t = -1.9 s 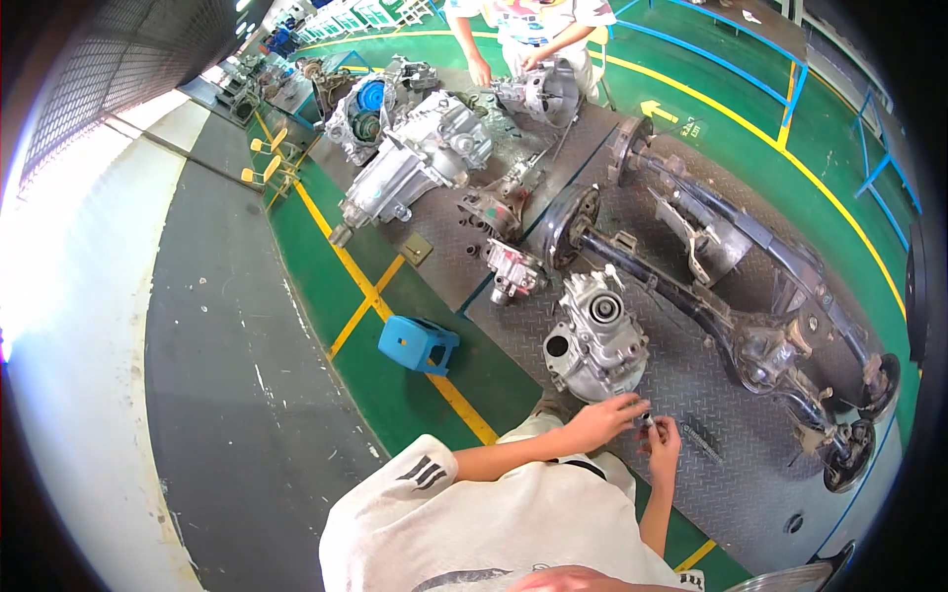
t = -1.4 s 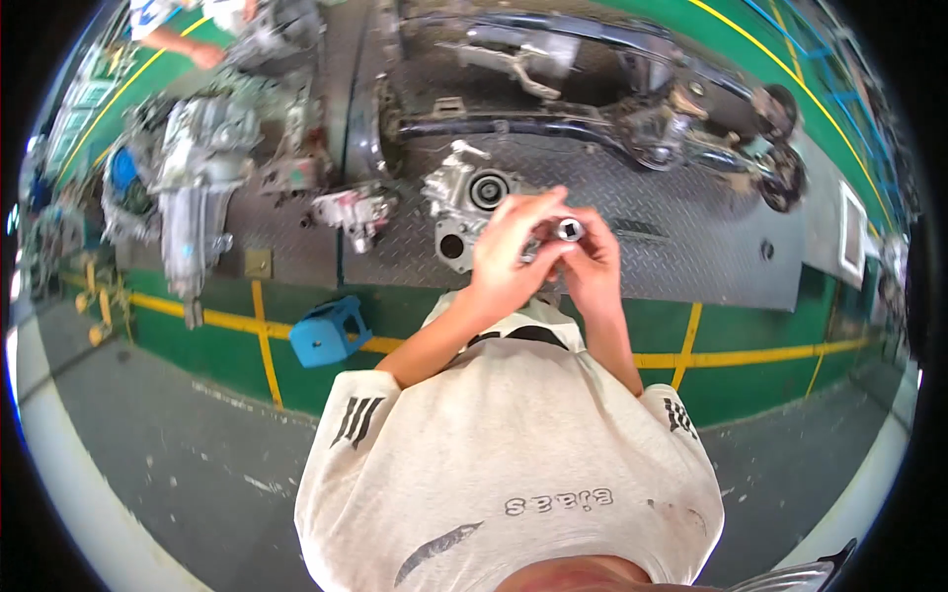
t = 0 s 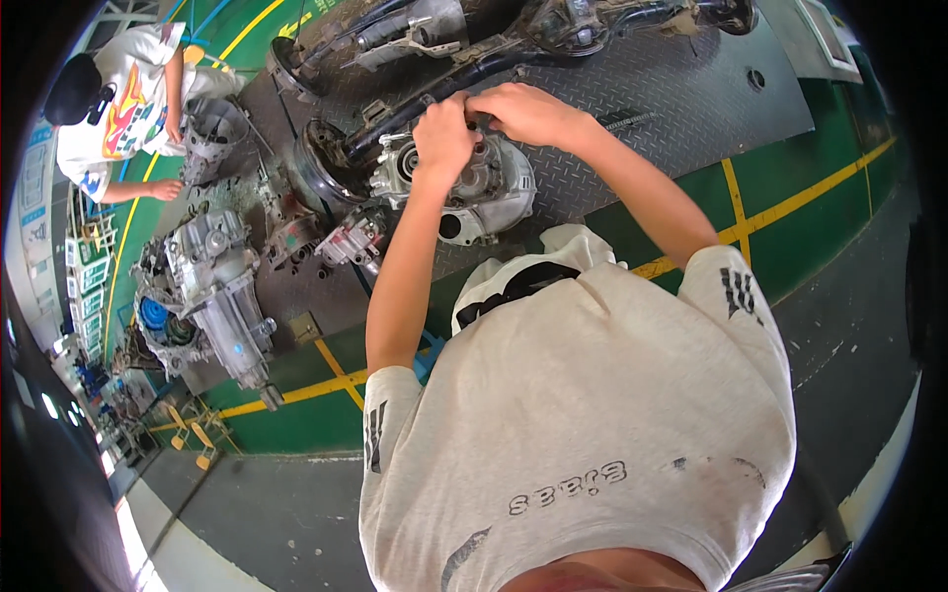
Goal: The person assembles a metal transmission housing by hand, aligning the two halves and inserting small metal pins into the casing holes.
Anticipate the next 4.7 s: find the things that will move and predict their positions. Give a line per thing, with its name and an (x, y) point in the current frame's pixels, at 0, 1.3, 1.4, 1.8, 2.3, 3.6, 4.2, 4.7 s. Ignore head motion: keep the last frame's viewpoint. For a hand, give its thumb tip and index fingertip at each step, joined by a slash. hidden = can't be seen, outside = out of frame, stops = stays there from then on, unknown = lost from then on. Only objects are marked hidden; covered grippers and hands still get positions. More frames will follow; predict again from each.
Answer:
left hand: (477, 134)/(469, 105) (471, 135)/(489, 114) (473, 129)/(494, 109) (485, 120)/(501, 109) (484, 110)/(505, 105) (488, 113)/(499, 107) (482, 118)/(497, 109) (474, 118)/(490, 109)

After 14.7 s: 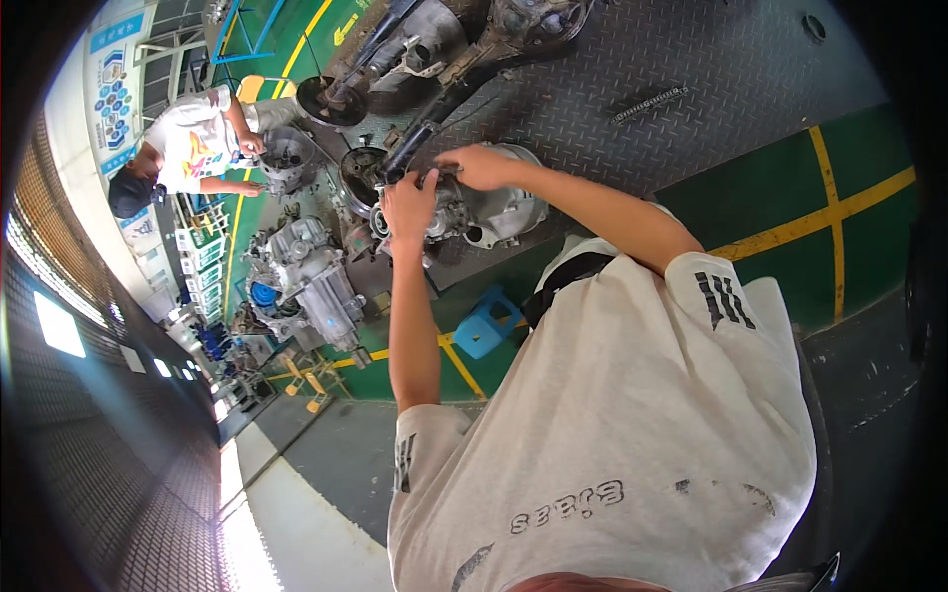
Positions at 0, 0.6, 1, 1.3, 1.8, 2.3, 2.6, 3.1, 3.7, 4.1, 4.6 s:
small silver metal socket: hidden hidden hidden (423, 186) (423, 182) hidden hidden hidden hidden (393, 219) hidden
left hand: (432, 178)/(420, 178) (426, 181)/(412, 180) (431, 183)/(420, 182) (434, 183)/(424, 177) (431, 177)/(421, 174) (432, 183)/(425, 181) (429, 178)/(421, 178) (423, 173)/(417, 179) (428, 177)/(424, 174) (400, 204)/(401, 201) (471, 274)/(475, 266)
right hand: (459, 175)/(437, 164) (456, 196)/(433, 175) (458, 195)/(434, 174) (465, 194)/(437, 172) (458, 193)/(435, 171) (456, 193)/(437, 174) (455, 189)/(437, 173) (455, 189)/(430, 173) (456, 172)/(438, 166) (438, 184)/(422, 183) (444, 172)/(440, 164)

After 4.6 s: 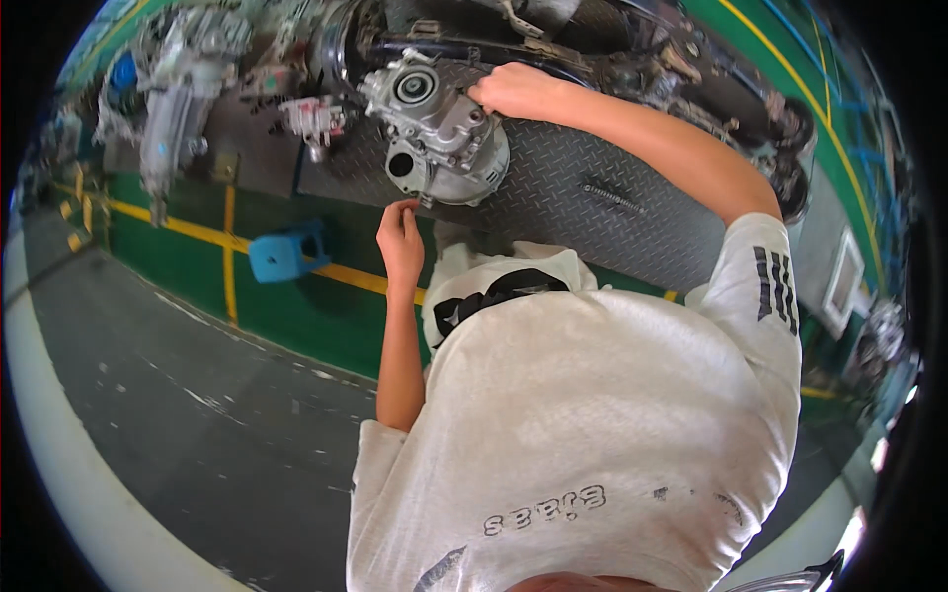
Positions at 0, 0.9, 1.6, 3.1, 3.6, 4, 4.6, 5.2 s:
left hand: (407, 207)/(414, 203) (395, 218)/(399, 211) (418, 36)/(422, 30) (545, 69)/(539, 103) (537, 72)/(512, 100) (524, 93)/(525, 103) (533, 79)/(530, 99) (532, 80)/(523, 96)
right hand: (487, 106)/(489, 97) (479, 72)/(471, 69) (476, 86)/(468, 76) (503, 87)/(498, 84) (496, 97)/(481, 85) (492, 91)/(491, 86) (509, 103)/(517, 82) (496, 94)/(490, 86)

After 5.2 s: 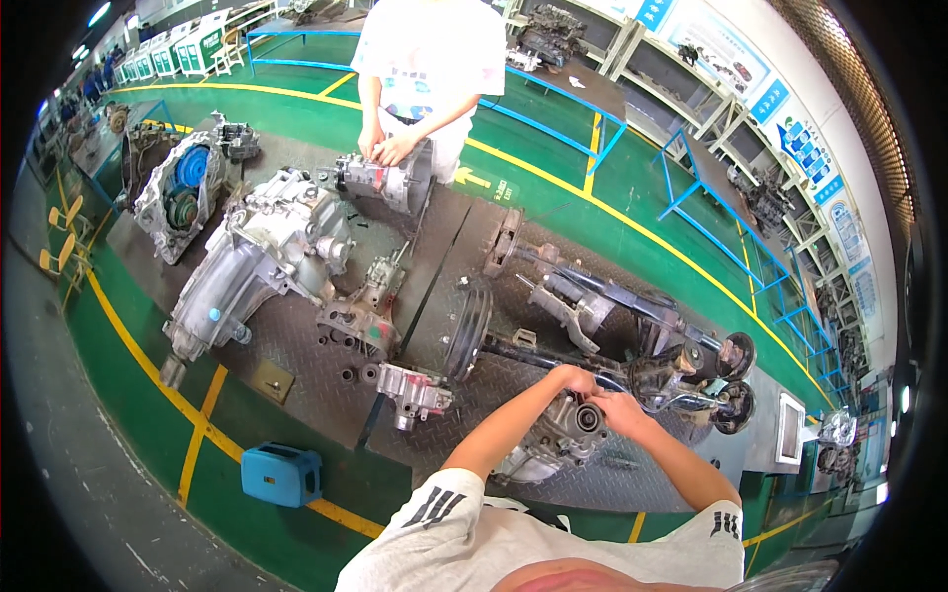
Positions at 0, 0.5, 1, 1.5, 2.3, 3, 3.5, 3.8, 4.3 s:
left hand: (603, 392)/(589, 400) (608, 389)/(593, 403) (609, 386)/(593, 401) (607, 383)/(590, 400) (611, 380)/(595, 393) (607, 382)/(589, 392) (604, 389)/(588, 391) (590, 396)/(585, 397) (578, 405)/(588, 401)

